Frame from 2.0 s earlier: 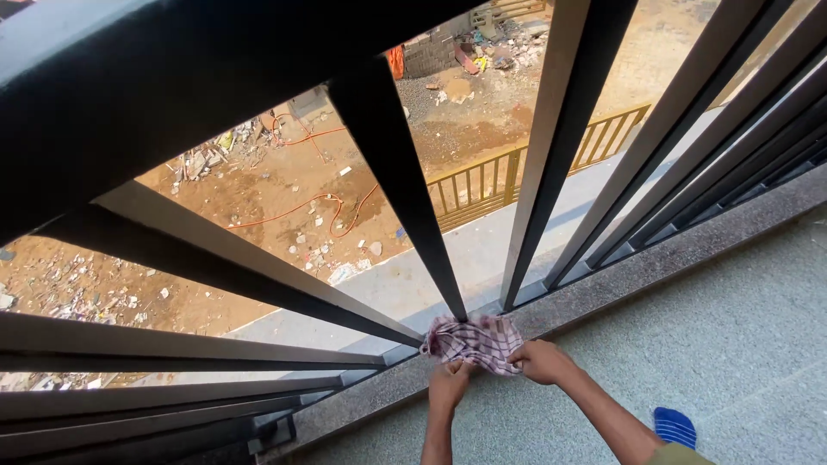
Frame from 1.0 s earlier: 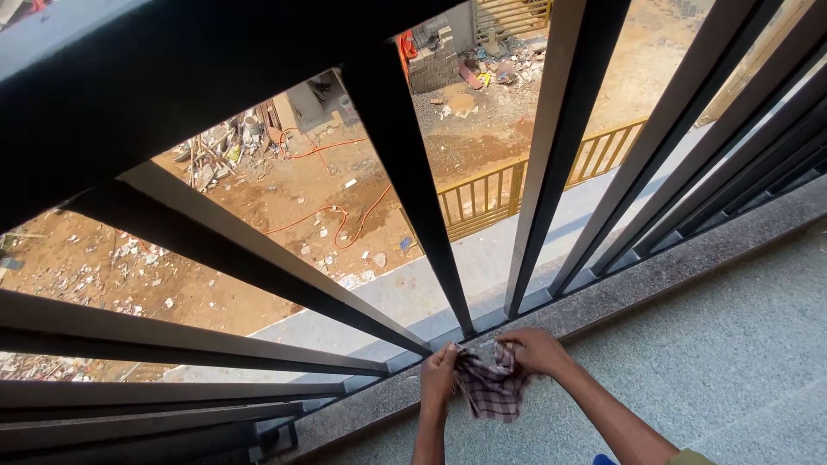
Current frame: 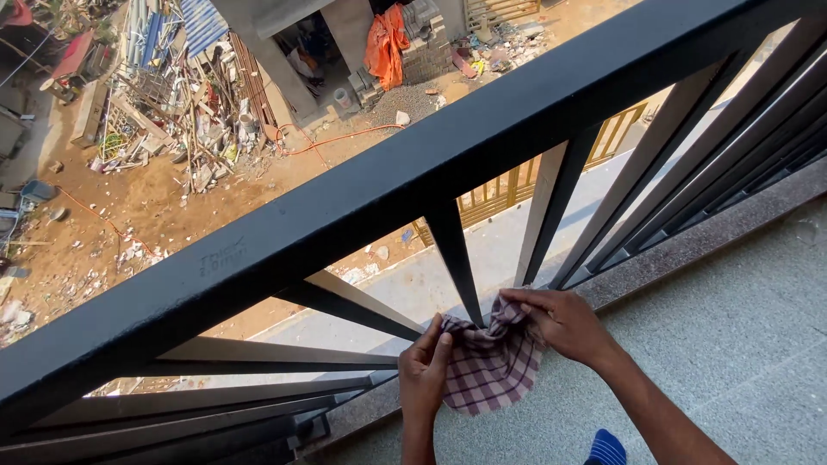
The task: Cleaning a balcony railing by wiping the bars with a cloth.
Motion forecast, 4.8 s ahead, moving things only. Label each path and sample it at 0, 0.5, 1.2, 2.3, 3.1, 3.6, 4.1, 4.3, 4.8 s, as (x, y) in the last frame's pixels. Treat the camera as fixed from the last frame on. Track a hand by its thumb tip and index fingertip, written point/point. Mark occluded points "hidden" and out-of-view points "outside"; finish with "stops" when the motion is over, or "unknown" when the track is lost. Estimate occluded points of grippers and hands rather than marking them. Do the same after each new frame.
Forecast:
purple checkered cloth: (490, 360) (507, 361) (528, 185) (467, 244) (497, 326) (486, 345) (504, 342) (497, 311) (506, 312)
left hand: (452, 337)/(443, 321) (452, 321)/(461, 316) (460, 327)/(438, 266) (400, 293)/(400, 280) (435, 350)/(436, 331) (467, 399)/(444, 369) (464, 363)/(456, 358) (448, 320)/(440, 298) (456, 302)/(466, 299)
right hand: (526, 315)/(504, 301) (566, 318)/(538, 308) (604, 225)/(588, 197) (525, 252)/(507, 246) (540, 307)/(537, 291) (505, 347)/(502, 304) (541, 329)/(534, 322) (533, 279)/(512, 269) (532, 276)/(511, 262)

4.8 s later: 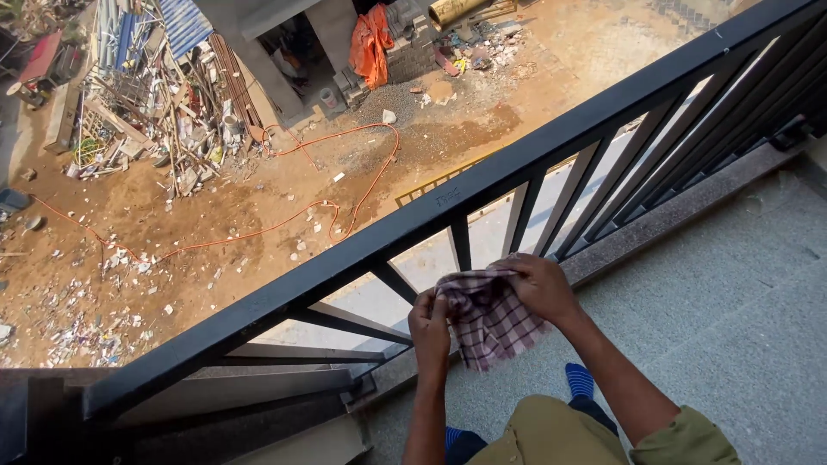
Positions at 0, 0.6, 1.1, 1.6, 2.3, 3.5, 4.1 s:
purple checkered cloth: (487, 314) (452, 279) (463, 273) (448, 277) (450, 290) (461, 347) (461, 325)
left hand: (447, 305)/(455, 302) (402, 317)/(401, 300) (408, 316)/(408, 294) (398, 311)/(399, 295) (425, 316)/(425, 310) (431, 332)/(429, 325) (435, 322)/(436, 313)
right hand: (509, 285)/(493, 274) (490, 290)/(475, 272) (501, 283)/(487, 263) (506, 281)/(483, 259) (485, 306)/(475, 295) (488, 326)/(477, 316) (490, 314)/(475, 300)

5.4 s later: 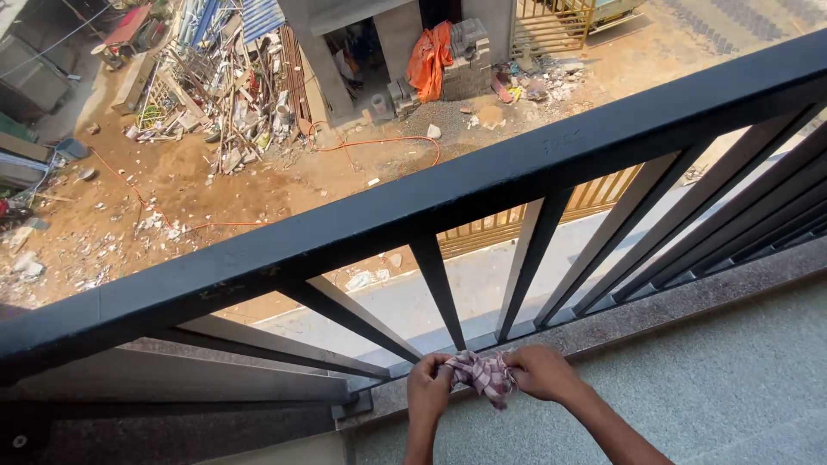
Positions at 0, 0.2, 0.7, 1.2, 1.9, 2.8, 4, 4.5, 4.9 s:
purple checkered cloth: (481, 375) (485, 291) (497, 264) (477, 256) (486, 279) (452, 257) (445, 345) (461, 353) (485, 361)
left hand: (449, 359)/(451, 358) (434, 301)/(433, 290) (442, 263)/(442, 256) (432, 261)/(435, 253) (467, 289)/(470, 288) (442, 293)/(440, 284) (417, 334)/(420, 327) (439, 364)/(439, 359) (459, 368)/(457, 369)
right hand: (513, 365)/(515, 365) (519, 290)/(507, 273) (539, 253)/(524, 235) (527, 248)/(507, 227) (527, 307)/(522, 302) (507, 283)/(494, 270) (476, 339)/(462, 324) (493, 361)/(481, 346) (516, 381)/(503, 370)

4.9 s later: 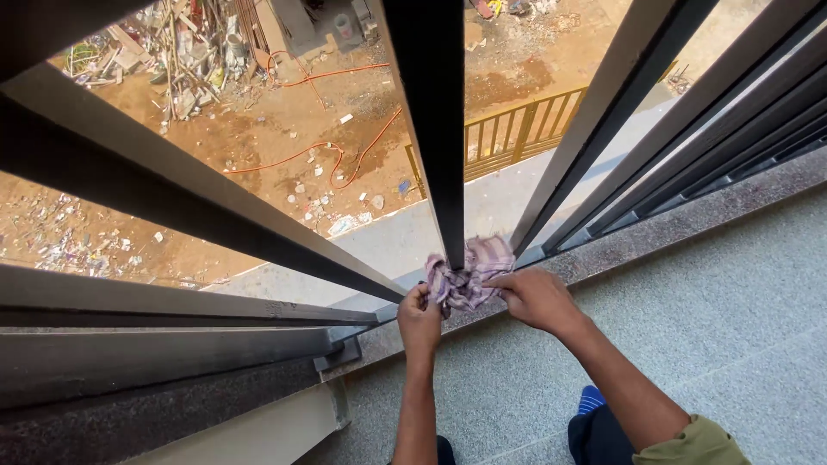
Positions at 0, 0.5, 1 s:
purple checkered cloth: (468, 278) (481, 293) (482, 298)
left hand: (437, 288)/(435, 290) (451, 292)/(449, 287) (457, 298)/(457, 296)
right hand: (505, 296)/(489, 285) (523, 304)/(508, 292) (522, 298)/(510, 289)

